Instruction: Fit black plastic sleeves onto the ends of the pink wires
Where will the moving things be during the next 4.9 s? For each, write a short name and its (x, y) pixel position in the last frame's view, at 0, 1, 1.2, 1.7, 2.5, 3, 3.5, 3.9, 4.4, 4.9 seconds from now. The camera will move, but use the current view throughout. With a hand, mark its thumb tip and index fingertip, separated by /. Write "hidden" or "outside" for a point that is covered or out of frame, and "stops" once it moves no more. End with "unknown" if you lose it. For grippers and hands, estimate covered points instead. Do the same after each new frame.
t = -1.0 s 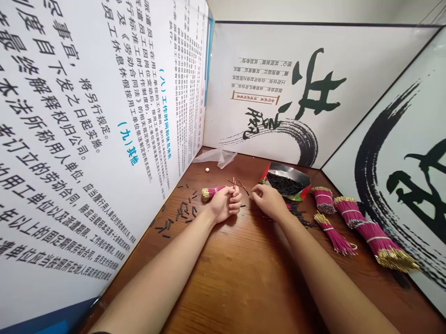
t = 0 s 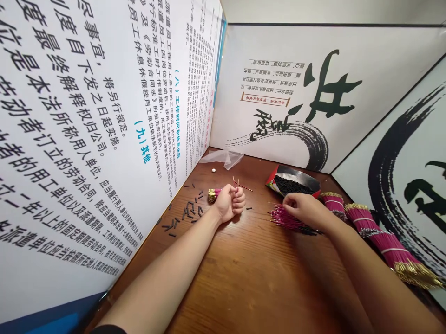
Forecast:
small bunch of pink wires: (236, 186) (238, 185) (237, 185) (249, 194) (246, 189) (249, 192) (251, 193) (251, 196) (251, 192) (249, 190)
left hand: (239, 190)/(234, 196) (243, 192)/(238, 197) (244, 192)/(245, 193) (253, 198)/(252, 200) (249, 195)/(249, 198) (254, 196)/(252, 199) (257, 198)/(254, 201) (258, 199)/(253, 203) (255, 196)/(252, 200) (254, 194)/(249, 199)
right hand: (285, 206)/(285, 210) (249, 190)/(247, 188) (249, 194)/(247, 192) (254, 196)/(252, 200) (255, 200)/(252, 201) (263, 195)/(259, 194) (262, 196)/(256, 196) (261, 197)/(256, 198) (257, 195)/(258, 193) (254, 196)/(256, 195)

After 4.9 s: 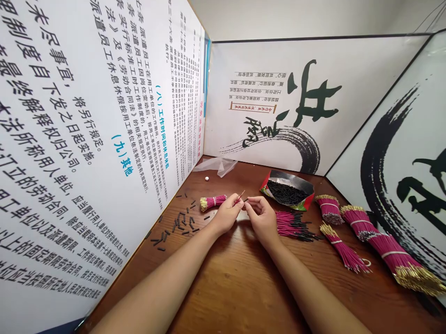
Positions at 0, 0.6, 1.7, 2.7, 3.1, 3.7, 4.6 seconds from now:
black plastic sleeve: hidden hidden (271, 192) (255, 194) (251, 197) stops
right hand: (245, 203)/(247, 202) (278, 196)/(273, 193) (271, 194)/(268, 194) (255, 199)/(255, 197) (251, 198)/(255, 197) (246, 202)/(249, 195) (279, 198)/(274, 196)

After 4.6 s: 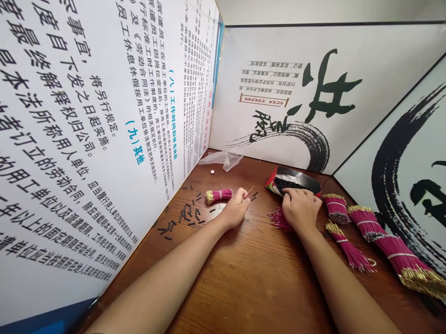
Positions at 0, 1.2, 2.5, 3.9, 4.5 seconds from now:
right hand: (287, 194)/(281, 192) (265, 193)/(260, 192) (266, 197)/(259, 198) (255, 199)/(254, 192) (284, 193)/(281, 190)

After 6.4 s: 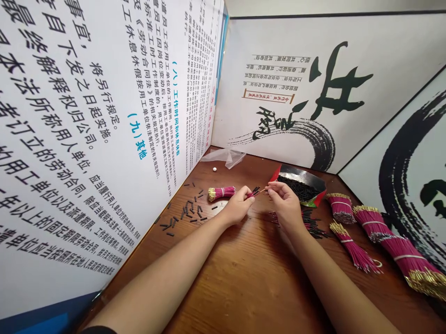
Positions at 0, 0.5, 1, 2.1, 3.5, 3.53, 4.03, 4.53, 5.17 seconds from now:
large bunch of black-sleeved pink wires: (307, 221) (307, 221) (307, 221) (307, 221) (312, 223) (312, 223) (317, 224) (318, 226) (314, 219)
black plastic sleeve: (266, 187) (265, 190) (261, 190) (255, 188) hidden hidden hidden hidden hidden
left hand: (254, 198)/(251, 199) (255, 199)/(252, 201) (254, 198)/(251, 200) (252, 196)/(249, 198) (303, 237)/(292, 211) (303, 236)/(292, 213) (303, 238)/(299, 210) (308, 235)/(302, 222) unknown
right hand: (267, 188)/(268, 185) (268, 189)/(268, 187) (261, 191)/(269, 187) (260, 194)/(267, 186) (336, 208)/(335, 203) (336, 208)/(335, 203) (338, 207)/(337, 203) (343, 208)/(342, 204) (360, 208)/(358, 206)

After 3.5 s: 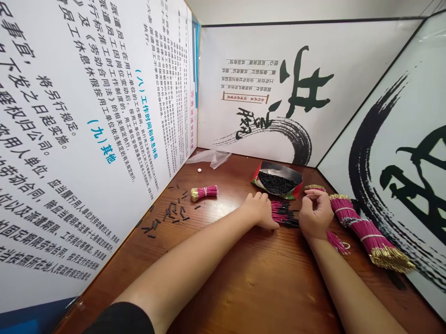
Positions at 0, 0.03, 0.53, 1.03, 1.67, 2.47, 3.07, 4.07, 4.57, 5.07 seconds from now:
large bunch of black-sleeved pink wires: (281, 212) (281, 212) (286, 214) (289, 215) (284, 209) (278, 201) (288, 218) (273, 201) (264, 210) (266, 205)
left hand: (279, 228)/(271, 204) (280, 227)/(272, 206) (280, 228)/(278, 203) (285, 226)/(282, 214) unknown
right hand: (306, 197)/(305, 193) (306, 197)/(306, 193) (308, 197)/(307, 193) (312, 197)/(312, 194) (327, 196)/(325, 194) (321, 198)/(320, 194) (331, 198)/(329, 194) (287, 178)/(274, 185) (266, 192)/(257, 197) (296, 185)/(282, 181)

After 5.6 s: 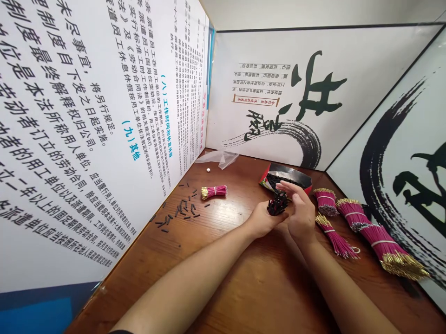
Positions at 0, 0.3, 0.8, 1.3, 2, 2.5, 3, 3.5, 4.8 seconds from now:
large bunch of black-sleeved pink wires: (277, 205) (271, 201) (265, 200) (250, 197) (263, 198) (264, 198) (270, 201) (277, 213) (276, 211)
left hand: (292, 217)/(287, 212) (291, 213)/(277, 213) (283, 203)/(272, 208) (257, 183)/(259, 198) (282, 202)/(279, 200) (284, 209)/(278, 202) (254, 199)/(257, 194) (273, 214)/(273, 216) (273, 239)/(278, 213)
right hand: (296, 194)/(282, 184) (294, 194)/(281, 188) (282, 199)/(274, 195) (255, 211)/(260, 196) (262, 211)/(256, 205) (259, 209)/(253, 203) (273, 213)/(274, 219) (278, 218)/(279, 221) (267, 194)/(271, 210)

